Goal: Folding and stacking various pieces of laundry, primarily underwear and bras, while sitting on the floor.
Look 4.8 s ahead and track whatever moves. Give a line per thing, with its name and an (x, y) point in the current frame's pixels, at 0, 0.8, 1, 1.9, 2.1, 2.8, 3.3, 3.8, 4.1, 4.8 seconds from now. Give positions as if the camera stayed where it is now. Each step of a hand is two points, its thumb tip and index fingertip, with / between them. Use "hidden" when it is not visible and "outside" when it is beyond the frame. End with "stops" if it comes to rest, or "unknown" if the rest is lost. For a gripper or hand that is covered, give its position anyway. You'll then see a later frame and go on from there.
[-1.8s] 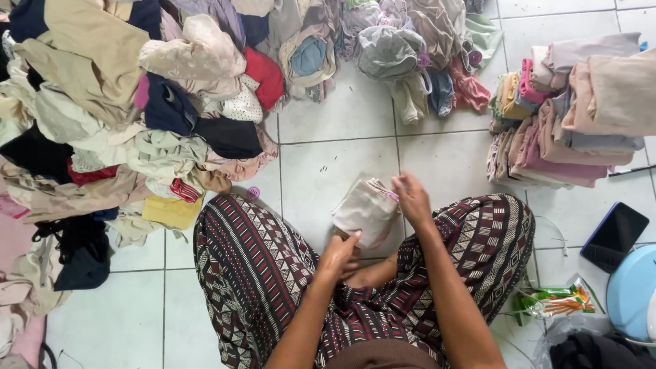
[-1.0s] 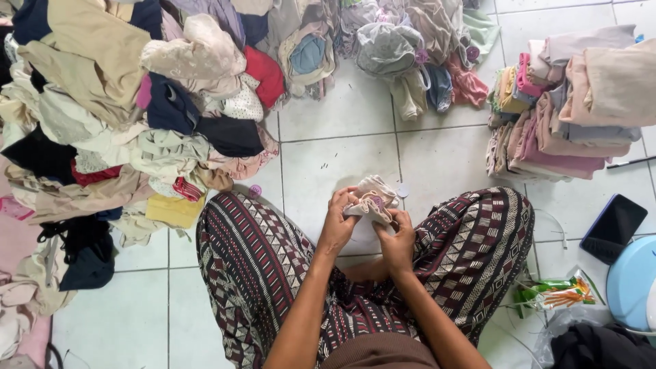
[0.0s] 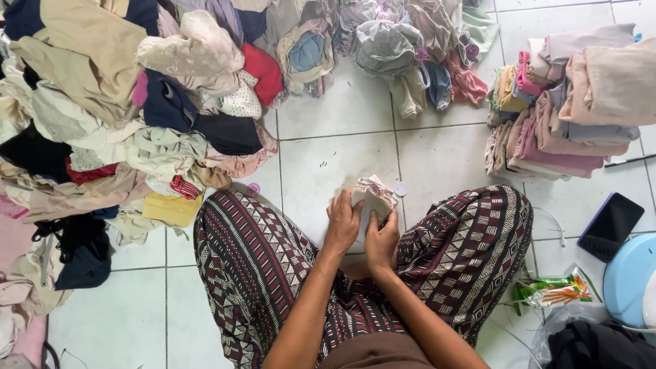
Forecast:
folded beige underwear stack: (372, 200) (375, 203) (371, 203) (374, 194) (370, 200) (372, 203) (370, 212) (358, 219) (355, 231) (474, 126)
left hand: (362, 202)/(358, 199) (370, 197)/(362, 172) (390, 215)/(381, 184) (367, 216)/(366, 209) (368, 235)/(366, 221) (362, 187)/(338, 169) (375, 229)/(358, 211) (358, 241)/(362, 211) (349, 224)/(349, 208) (325, 188)/(323, 180)
right hand: (371, 213)/(379, 209) (389, 198)/(392, 210) (397, 193)/(388, 198) (373, 212)/(376, 210) (378, 219)/(377, 216) (383, 194)/(396, 203) (368, 208)/(384, 187) (355, 236)/(359, 187) (363, 217)/(367, 218) (489, 125)/(480, 137)

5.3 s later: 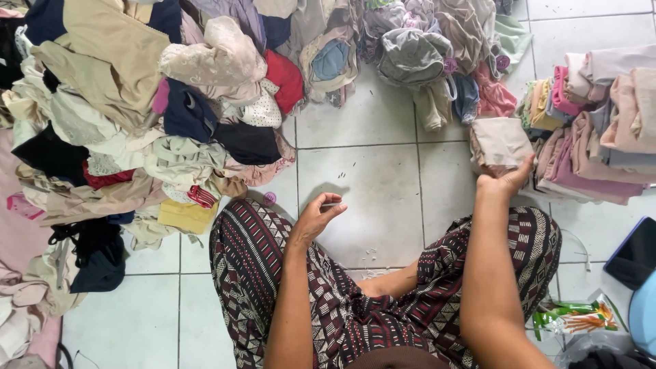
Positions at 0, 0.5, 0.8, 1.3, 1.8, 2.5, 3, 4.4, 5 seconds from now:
light gray patterned underwear: (414, 56) (414, 56) (414, 54) (422, 64) (389, 224) (374, 212) (380, 214) (383, 221) (412, 235)
left hand: (347, 205)/(342, 197) (360, 221)/(352, 212) (360, 221)/(355, 212) (359, 220)/(354, 211) (388, 238)/(384, 201) (352, 234)/(347, 218) (331, 235)/(323, 225) (344, 226)/(342, 225) (374, 239)/(367, 242)
right hand: (540, 143)/(520, 144) (413, 91)/(423, 75) (411, 78)/(423, 64) (430, 81)/(440, 59) (405, 221)/(399, 210) (399, 230)/(405, 211) (421, 223)/(422, 219) (434, 252)/(437, 245) (481, 227)/(475, 219)

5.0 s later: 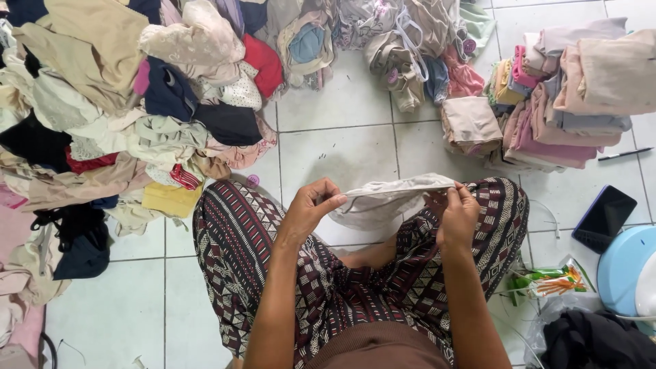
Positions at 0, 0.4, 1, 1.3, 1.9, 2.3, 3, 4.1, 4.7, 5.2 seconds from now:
light gray patterned underwear: (384, 200) (378, 198) (393, 203) (389, 197) (368, 197) (367, 177) (355, 190) (344, 177) (348, 181) (349, 184)
left hand: (345, 199)/(340, 202) (314, 199)/(321, 197) (322, 224)/(328, 223) (311, 195)/(302, 196) (304, 199)/(299, 198) (300, 164)/(307, 156) (308, 208)/(311, 200) (342, 246)/(342, 248) (343, 207)/(340, 211) (333, 198)/(333, 202)
right hand: (448, 190)/(443, 183) (459, 192)/(461, 187) (470, 183)/(465, 200) (473, 185)/(458, 204) (441, 198)/(445, 194) (440, 158)/(438, 146) (413, 190)/(410, 183) (372, 196)/(371, 175) (367, 189)/(372, 177) (334, 193)/(341, 184)

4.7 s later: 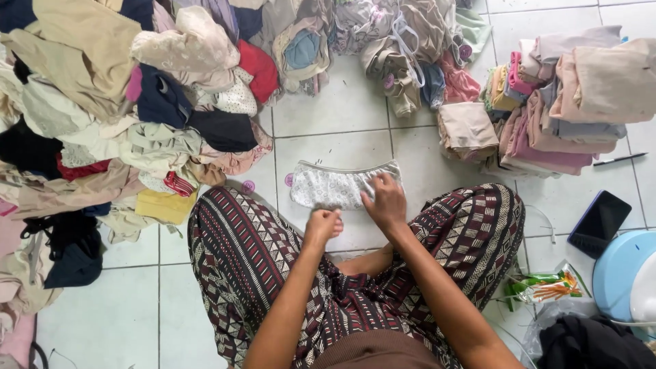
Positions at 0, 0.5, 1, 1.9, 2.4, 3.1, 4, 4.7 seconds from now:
light gray patterned underwear: (344, 187) (345, 190) (353, 133) (344, 179) (345, 181) (341, 180) (347, 200) (347, 201)
left hand: (339, 212)/(336, 216) (329, 205)/(329, 209) (332, 157)/(323, 141) (331, 206)/(330, 206) (335, 213)/(336, 205) (328, 199)/(328, 192) (351, 220)/(350, 218) (331, 200)/(330, 201)
right hand: (363, 195)/(368, 183) (330, 198)/(337, 189) (368, 153)/(370, 145) (362, 201)/(365, 198) (362, 212)/(360, 196) (362, 191)/(371, 172) (359, 203)/(355, 208) (359, 187)/(367, 189)

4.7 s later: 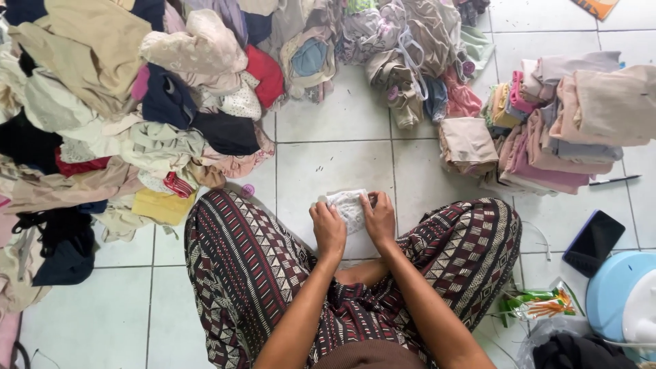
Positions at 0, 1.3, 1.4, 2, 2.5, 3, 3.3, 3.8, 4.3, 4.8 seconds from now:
left hand: (332, 207)/(331, 208) (327, 211)/(330, 213) (330, 208)/(329, 210) (330, 207)/(327, 217) (336, 217)/(332, 216) (336, 216)/(332, 218) (335, 196)/(333, 201) (341, 218)/(336, 221) (354, 203)/(342, 176) (353, 202)/(340, 181)
right hand: (361, 196)/(368, 197) (364, 190)/(368, 195) (365, 191)/(370, 193) (329, 238)/(355, 185) (372, 189)/(374, 196) (367, 183)/(371, 191) (366, 185)/(373, 183) (333, 233)/(354, 184) (344, 227)/(353, 186) (351, 234)/(363, 183)

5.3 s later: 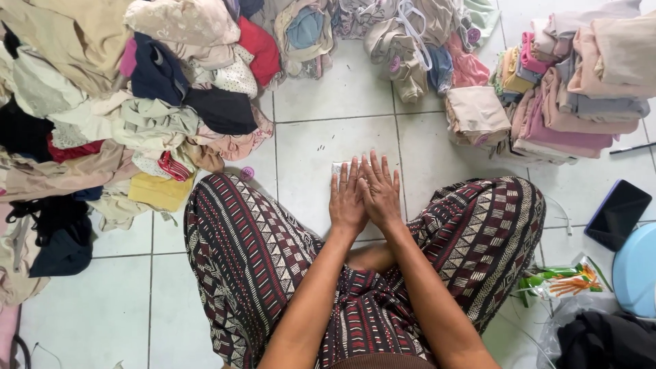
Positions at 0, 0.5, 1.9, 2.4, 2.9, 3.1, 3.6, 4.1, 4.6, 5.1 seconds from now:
light gray patterned underwear: (350, 177) (354, 181) (355, 182) (354, 184) (354, 183) (375, 163) (477, 106) (480, 105) (475, 100) (494, 107)
left hand: (369, 190)/(366, 164) (343, 159)/(336, 170) (349, 175)/(333, 153) (337, 191)/(317, 172) (298, 193)/(296, 186) (302, 188)/(303, 183) (304, 188)/(307, 185) (302, 187)/(304, 184) (311, 187)/(311, 183) (313, 184)/(313, 180)
right hand: (359, 179)/(361, 157) (340, 199)/(366, 160) (344, 206)/(370, 160) (371, 183)/(394, 170) (354, 183)/(369, 187) (385, 157)/(390, 159) (484, 113)/(494, 119) (487, 119)/(524, 115) (461, 101)/(459, 92) (439, 93)/(440, 83)

